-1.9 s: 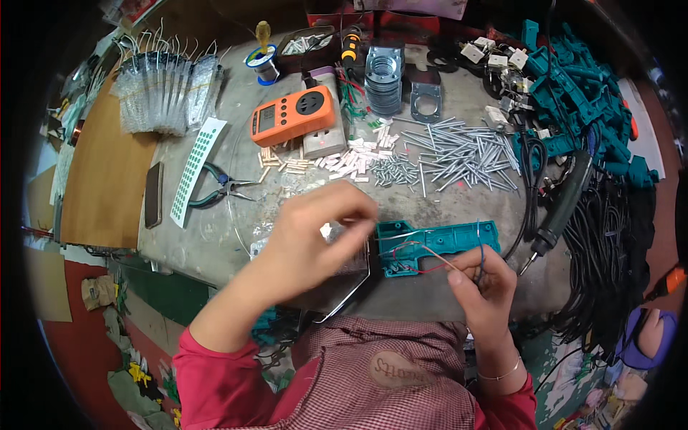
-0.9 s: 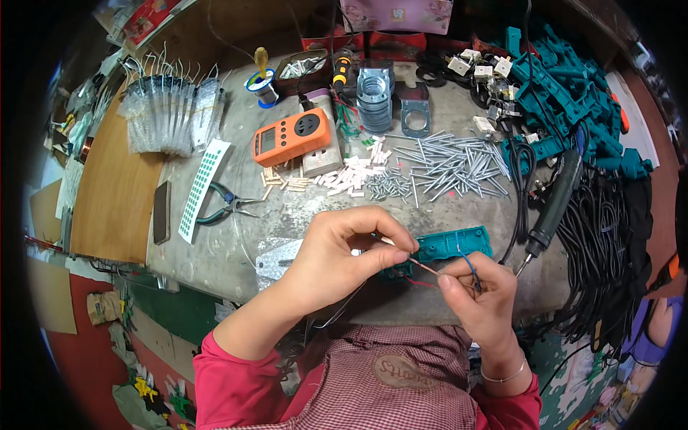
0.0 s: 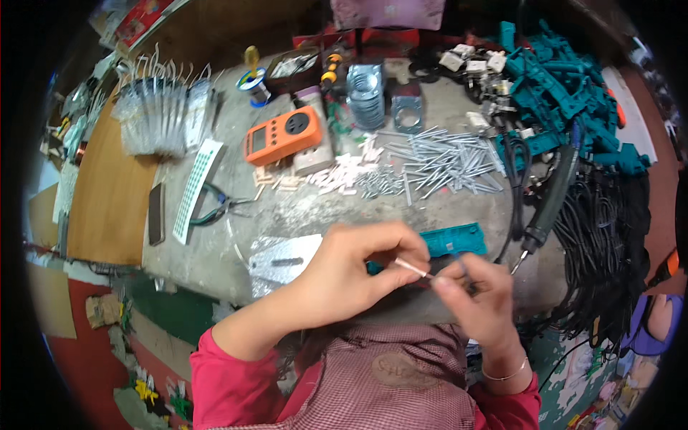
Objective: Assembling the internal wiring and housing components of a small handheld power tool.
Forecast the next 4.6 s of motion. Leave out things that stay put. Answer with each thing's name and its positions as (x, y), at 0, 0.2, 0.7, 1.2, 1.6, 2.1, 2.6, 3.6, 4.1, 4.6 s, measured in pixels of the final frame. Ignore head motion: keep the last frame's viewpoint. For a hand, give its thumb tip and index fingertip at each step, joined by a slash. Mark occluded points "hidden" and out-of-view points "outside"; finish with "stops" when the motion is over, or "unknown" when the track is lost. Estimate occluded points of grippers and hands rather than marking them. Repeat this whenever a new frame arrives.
black power cord: (514, 215) (522, 214) (522, 221) (503, 218) (493, 213) (474, 208) (459, 213) (469, 206) (483, 218) (481, 231)
long cream insulating sleeve: (411, 267) (400, 271) hidden hidden hidden hidden hidden hidden (417, 291) hidden
left hand: (416, 275)/(419, 263) (408, 278)/(407, 244) (395, 317)/(418, 302) (362, 282)/(358, 232) (392, 256)/(394, 250) (384, 259)/(387, 253) (385, 265)/(384, 259) (387, 270)/(390, 264) (380, 283)/(383, 258) (405, 300)/(411, 288)
right hand: (431, 281)/(437, 282) (435, 284)/(442, 277) (413, 316)/(423, 303) (444, 250)/(445, 246) (420, 245)/(425, 253) (404, 256)/(405, 253) (398, 273)/(401, 266) (404, 271)/(411, 267) (442, 279)/(434, 280) (446, 311)/(440, 299)

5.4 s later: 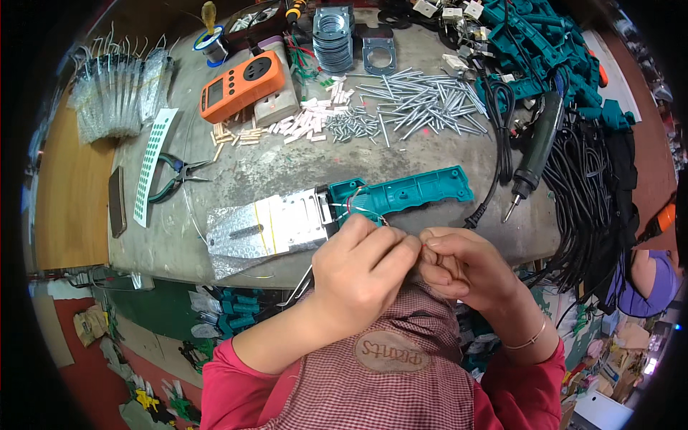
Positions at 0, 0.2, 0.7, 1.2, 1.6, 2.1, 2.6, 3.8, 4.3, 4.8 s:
black power cord: (499, 167) (497, 163) (498, 159) (478, 161) (471, 134) (485, 148) stops
black and orange soldering iron: (295, 10) (295, 10) (295, 10) (295, 10) (295, 10) (299, 19) (506, 63) (504, 170) (508, 168) (545, 194)
thin solder wire strand: (193, 220) (193, 220) (193, 220) (195, 222) (196, 224) (198, 203) (203, 174) (251, 173) (217, 176) (292, 173)
left hand: (401, 255)/(411, 245) (403, 254)/(411, 243) (408, 255)/(414, 244) (413, 272)/(422, 251) (262, 293)/(256, 272) (253, 277)/(245, 266) (314, 220)/(332, 196) (362, 232)/(359, 221) (321, 224)/(337, 208) (392, 229)/(404, 217)
right hand: (432, 259)/(437, 256) (432, 250)/(438, 237) (434, 245)/(439, 241) (443, 245)/(454, 254) (499, 158)/(498, 191) (338, 41)/(314, 12) (545, 25)/(541, 31) (531, 136)/(525, 156) (534, 138)/(527, 155) (577, 156)/(569, 172)

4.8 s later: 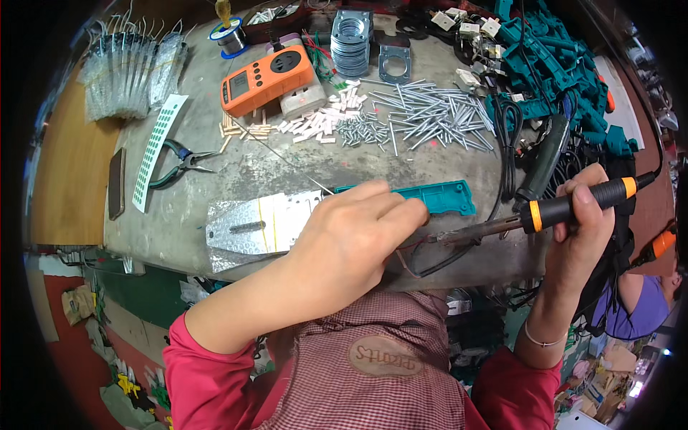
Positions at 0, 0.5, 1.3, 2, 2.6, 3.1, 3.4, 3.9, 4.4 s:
black and orange soldering iron: (548, 213) (553, 209) (554, 211) (563, 190) (542, 162) (539, 160) (543, 162) (566, 152) (352, 8)
thin solder wire strand: (301, 172) (304, 167) (299, 166) (238, 163) (189, 163) (192, 163) (194, 164) (190, 136) (171, 169)
left hand: (395, 236)/(409, 226) (405, 231)/(415, 218) (408, 231)/(413, 224) (325, 199)/(329, 187) (351, 183)/(353, 168) (353, 185)/(352, 171) (358, 187)/(357, 173) (284, 173)/(281, 160) (254, 173)/(253, 167)
right hand: (580, 179)/(572, 194) (585, 178)/(577, 193) (586, 184)/(576, 195) (611, 158)/(589, 168) (602, 129)/(581, 141) (598, 129)/(581, 141) (602, 125)/(585, 140) (620, 124)/(600, 139) (346, 17)/outside

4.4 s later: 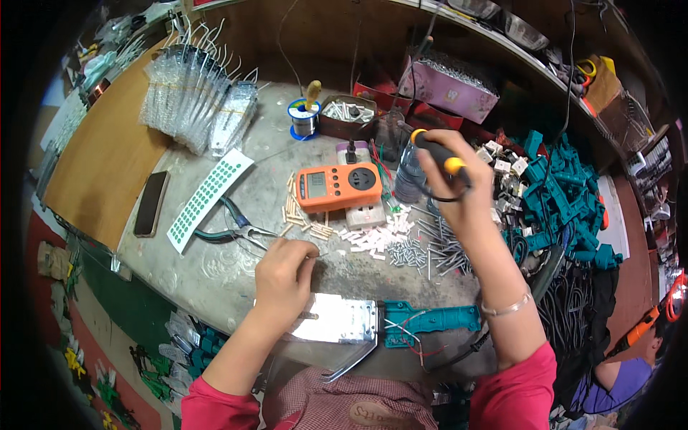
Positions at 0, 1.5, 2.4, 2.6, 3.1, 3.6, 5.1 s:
black power cord: (478, 344) (492, 294) (493, 293) (496, 288) (484, 323) stops
black and orange soldering iron: (432, 150) (394, 145) stops
thin solder wire strand: (249, 239) (264, 265) stops
long cream insulating sleeve: (420, 354) (411, 329) (414, 327) (413, 329) (417, 323) stops
short white insulating sleeve: hidden hidden hidden hidden hidden (425, 302) (401, 309)
left hand: (309, 260)/(312, 255) (395, 330)/(400, 324) (401, 330)/(404, 320) (399, 327)/(406, 315) (401, 317)/(402, 309) (403, 317)/(403, 311) (384, 328)/(391, 306)
right hand: (426, 158)/(432, 137) (422, 331)/(426, 339) (420, 333)/(422, 330) (434, 342)/(434, 332) (418, 225)/(417, 218) (429, 302)/(428, 295) (456, 296)/(456, 290)

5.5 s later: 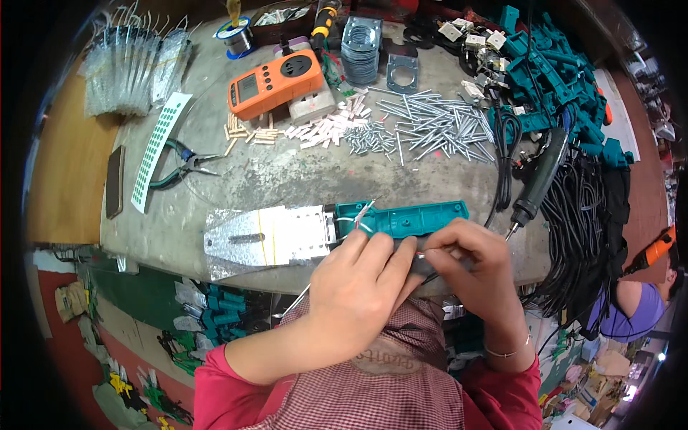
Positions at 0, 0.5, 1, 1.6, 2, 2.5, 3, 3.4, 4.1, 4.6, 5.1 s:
teal tool housing with metal heating plate: (333, 229) (333, 229) (333, 229) (333, 229) (337, 234) (362, 236) (384, 231) (379, 236) (372, 242) (363, 238) (364, 237)
white thermostat with thin metal probe: hidden hidden hidden hidden hidden hidden (399, 284) (576, 179) (461, 328) (506, 275) (478, 299)
short white insulating sleeve: (421, 255) (459, 237) (419, 256) (420, 269) (420, 278) stops
left hand: (406, 279)/(413, 245) (403, 262)/(405, 254) (398, 268)/(405, 252) (372, 297)/(379, 266) (314, 266)/(312, 203) (332, 272)/(342, 214) (387, 286)/(426, 205) (391, 278)/(390, 216) (314, 327)/(308, 322) (329, 274)/(345, 207) (324, 255)/(333, 217)
right hand: (430, 254)/(432, 246) (455, 245)/(458, 233) (429, 259)/(428, 249) (459, 261)/(465, 239) (501, 162)/(511, 122) (515, 140)/(520, 127) (424, 277)/(437, 270) (561, 221)/(537, 220) (458, 330)/(433, 302) (507, 285)/(498, 256) (474, 266)/(454, 249)

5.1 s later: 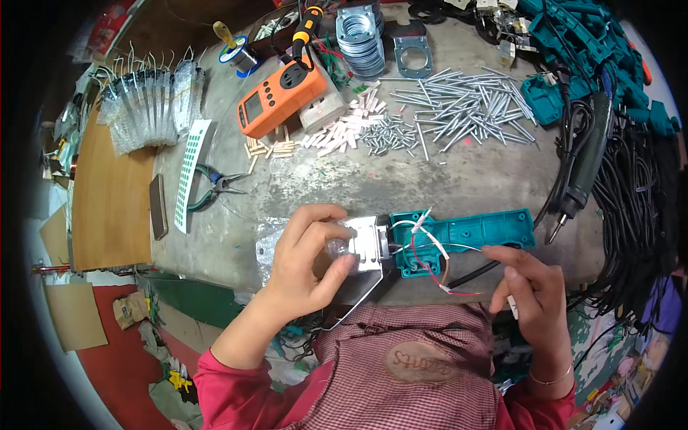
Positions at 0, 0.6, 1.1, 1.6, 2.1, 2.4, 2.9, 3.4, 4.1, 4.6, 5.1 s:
white thermostat with thin metal probe: (514, 307) (506, 300) (503, 319) (495, 337) (500, 323) (500, 308) (497, 320) (496, 315) (478, 296) (474, 285) (467, 273)
left hand: (351, 263)/(353, 226) (334, 252)/(371, 221) (350, 271)/(369, 222) (368, 285)/(371, 220) unknown
right hand: (511, 270)/(489, 250) (494, 266)/(464, 250) (489, 287)/(457, 265) (487, 301)/(450, 287) (486, 291)/(451, 281) (479, 270)/(450, 262) (480, 283)/(453, 276) (476, 267)/(445, 264) (457, 250)/(431, 250) (456, 242)/(436, 239) (448, 255)/(438, 245)

